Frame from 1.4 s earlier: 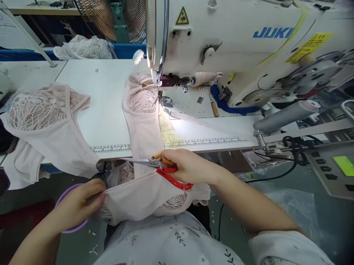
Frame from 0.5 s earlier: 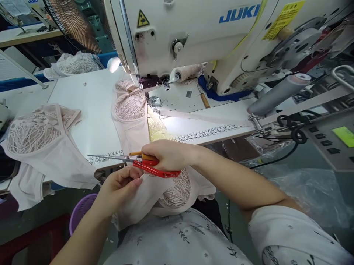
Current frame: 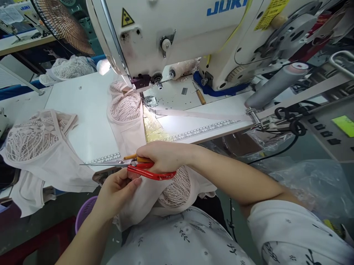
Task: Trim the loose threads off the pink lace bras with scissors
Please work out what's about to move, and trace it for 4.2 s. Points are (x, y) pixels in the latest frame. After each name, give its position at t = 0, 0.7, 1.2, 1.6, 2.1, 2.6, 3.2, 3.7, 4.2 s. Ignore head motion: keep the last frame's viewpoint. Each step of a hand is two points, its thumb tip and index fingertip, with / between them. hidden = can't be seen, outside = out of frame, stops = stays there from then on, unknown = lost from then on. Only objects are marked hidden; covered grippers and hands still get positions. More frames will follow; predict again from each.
red and orange handled scissors: (131, 166) (175, 187) (161, 196) (162, 194) (173, 184) (244, 174) (163, 205) (174, 190) (190, 189)
pink lace bra: (152, 194) (142, 199) (138, 205) (138, 207) (158, 216) (160, 208) (154, 224) (143, 212) (152, 216)
left hand: (140, 178)/(138, 183) (131, 178)/(132, 185) (131, 180)/(130, 189) (131, 179)/(130, 189) (158, 199)/(158, 209) (136, 199)/(139, 196) (153, 203)/(157, 205) (114, 202)/(121, 192) (131, 189)/(128, 172)
right hand: (144, 174)/(150, 165) (166, 200)/(171, 191) (157, 215)/(175, 206) (155, 208)/(168, 209) (157, 205)/(162, 198) (216, 176)/(212, 174) (167, 207)/(169, 204) (168, 200)/(175, 196) (177, 196)/(187, 193)

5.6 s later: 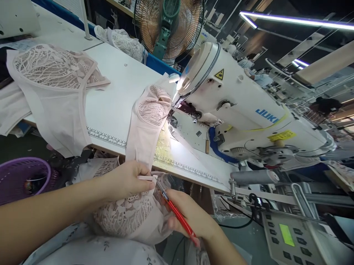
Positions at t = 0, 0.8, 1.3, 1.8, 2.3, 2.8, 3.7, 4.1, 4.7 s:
red and orange handled scissors: (169, 202) (164, 204) (171, 201) (165, 198) (167, 198) (169, 195) (151, 213) (146, 239) (172, 215)
pink lace bra: (133, 217) (126, 215) (128, 212) (130, 210) (132, 209) (136, 209) (113, 227) (106, 230) (117, 232)
left hand: (158, 186)/(146, 189) (154, 189)/(149, 190) (147, 187)/(138, 192) (147, 189)/(140, 194) (147, 183)/(140, 187) (147, 178)/(144, 182) (135, 175)/(124, 183) (127, 186)/(127, 180) (137, 192)/(130, 200)
right hand: (166, 227)/(169, 212) (152, 213)/(169, 212) (161, 208)/(177, 207) (158, 209)/(175, 207) (157, 215)/(175, 206) (159, 204)/(180, 204) (155, 217)/(160, 221) (157, 236)/(146, 235) (159, 228)/(174, 221)

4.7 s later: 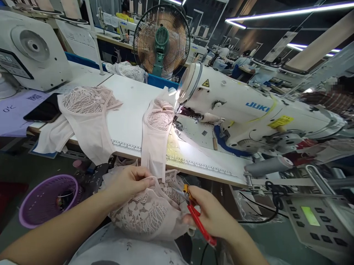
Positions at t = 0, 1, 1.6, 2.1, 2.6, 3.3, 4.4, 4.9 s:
red and orange handled scissors: (190, 202) (185, 192) (184, 193) (185, 193) (184, 196) (192, 188) (185, 187) (184, 191)
pink lace bra: (147, 214) (155, 206) (155, 205) (154, 204) (155, 205) (158, 203) (155, 204) (155, 206)
left hand: (157, 181)/(153, 188) (163, 183)/(156, 188) (163, 185)/(156, 190) (163, 183)/(155, 188) (165, 185)/(157, 190) (166, 178)/(159, 184) (160, 181)/(156, 189) (163, 187)/(162, 193)
right hand: (180, 214)/(193, 207) (178, 203)/(195, 197) (178, 200)/(196, 198) (179, 207)/(195, 200) (177, 211)/(194, 204) (182, 199)/(200, 196) (181, 201)/(197, 192) (181, 210)/(197, 197)

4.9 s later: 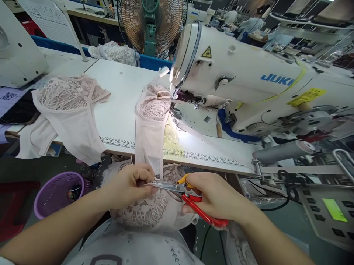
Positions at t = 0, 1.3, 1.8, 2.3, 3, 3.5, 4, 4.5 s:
red and orange handled scissors: (183, 190) (173, 186) (171, 188) (170, 189) (183, 189) (185, 187) (185, 190) (185, 190)
left hand: (157, 189)/(156, 196) (152, 180)/(151, 181) (150, 181)/(150, 186) (153, 182)/(150, 183) (154, 186)/(156, 188) (153, 187)/(153, 190) (155, 188)/(154, 193) (156, 187)/(152, 190)
right hand: (179, 212)/(198, 196) (155, 189)/(162, 186) (158, 194)/(161, 186) (157, 194)/(163, 187) (169, 203)/(180, 192) (180, 202)/(197, 192) (178, 203)/(197, 194) (178, 204)/(198, 195)

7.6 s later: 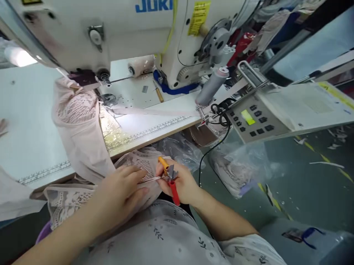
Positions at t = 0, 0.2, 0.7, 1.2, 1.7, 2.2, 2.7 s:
red and orange handled scissors: hidden (169, 177) (165, 171) (163, 172) (163, 174) (171, 172) (158, 181)
pink lace bra: (133, 202) (130, 204) (129, 198) (127, 199) (126, 203) (127, 203) (119, 215)
left hand: (140, 188)/(144, 182) (157, 175)/(151, 189) (142, 172)/(149, 178) (139, 174)/(145, 180) (138, 175)/(141, 188) (136, 178)/(142, 186) (130, 188)/(138, 197)

